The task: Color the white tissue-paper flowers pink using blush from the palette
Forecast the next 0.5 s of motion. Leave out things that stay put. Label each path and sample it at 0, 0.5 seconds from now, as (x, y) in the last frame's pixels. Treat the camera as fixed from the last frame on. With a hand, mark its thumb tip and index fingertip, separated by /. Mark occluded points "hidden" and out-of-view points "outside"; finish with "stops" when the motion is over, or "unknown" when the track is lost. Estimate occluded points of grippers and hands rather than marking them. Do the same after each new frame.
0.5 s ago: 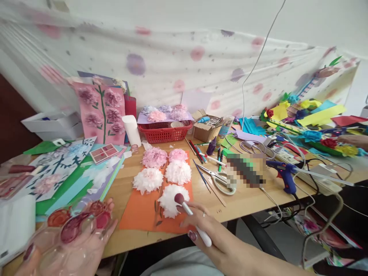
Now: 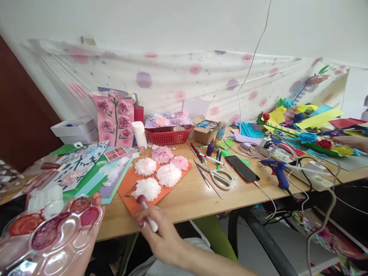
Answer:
white-handled makeup brush: (148, 213) (179, 197)
right hand: (139, 224)/(138, 226) (181, 190)/(165, 197)

